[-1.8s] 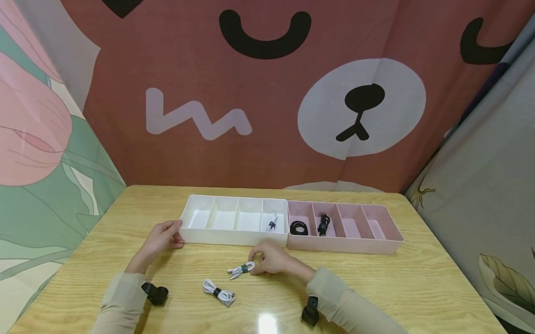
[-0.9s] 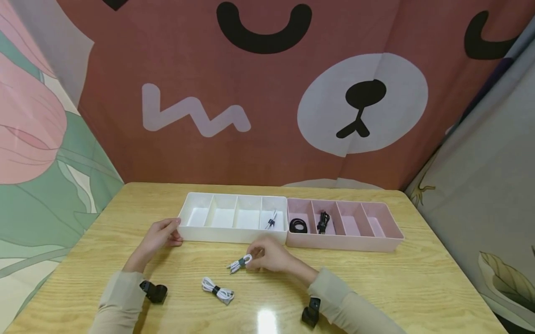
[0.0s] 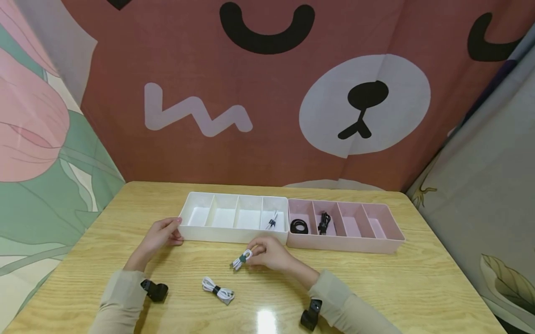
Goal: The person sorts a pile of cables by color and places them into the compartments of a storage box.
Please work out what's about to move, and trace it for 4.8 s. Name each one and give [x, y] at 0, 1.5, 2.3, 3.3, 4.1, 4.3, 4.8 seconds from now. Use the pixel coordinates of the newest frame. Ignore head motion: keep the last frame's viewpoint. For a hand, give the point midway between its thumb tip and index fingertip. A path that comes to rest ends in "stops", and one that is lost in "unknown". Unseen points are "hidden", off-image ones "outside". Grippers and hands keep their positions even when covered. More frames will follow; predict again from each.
white cable bundle with green tie: [242, 260] [247, 234] [253, 219] stops
right hand: [249, 259] [252, 235] [258, 218] [260, 209] [252, 220] [250, 225] [244, 236]

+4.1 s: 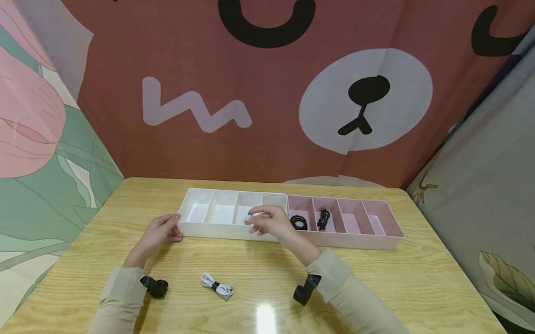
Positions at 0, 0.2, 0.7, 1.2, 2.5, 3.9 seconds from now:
right hand: [251, 217] [249, 222] [243, 233] [236, 242] [226, 263] [219, 283]

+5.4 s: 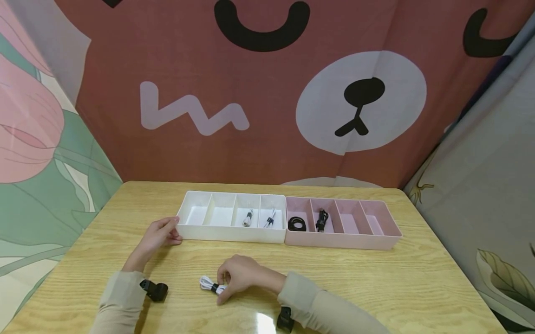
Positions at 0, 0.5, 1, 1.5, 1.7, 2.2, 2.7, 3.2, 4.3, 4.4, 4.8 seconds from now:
white cable bundle with black tie: [214, 287] [214, 285] [214, 282] [215, 279] [215, 277] [216, 271] [216, 262] [217, 249] [223, 223] [223, 222] [222, 214]
right hand: [222, 297] [222, 295] [222, 292] [222, 288] [223, 286] [222, 280] [223, 271] [223, 258] [227, 232] [226, 230] [225, 222]

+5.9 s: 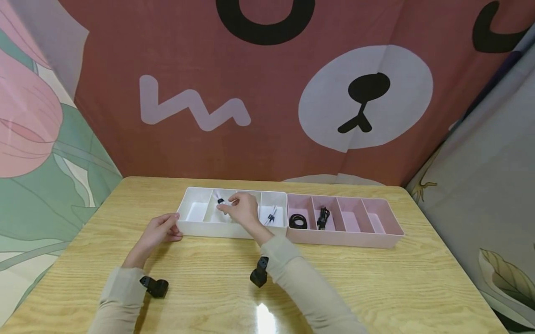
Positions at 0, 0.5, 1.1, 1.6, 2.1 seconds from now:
white cable bundle with black tie: [221, 200] [221, 216] stops
right hand: [224, 205] [226, 204] [232, 206] [239, 205] unknown

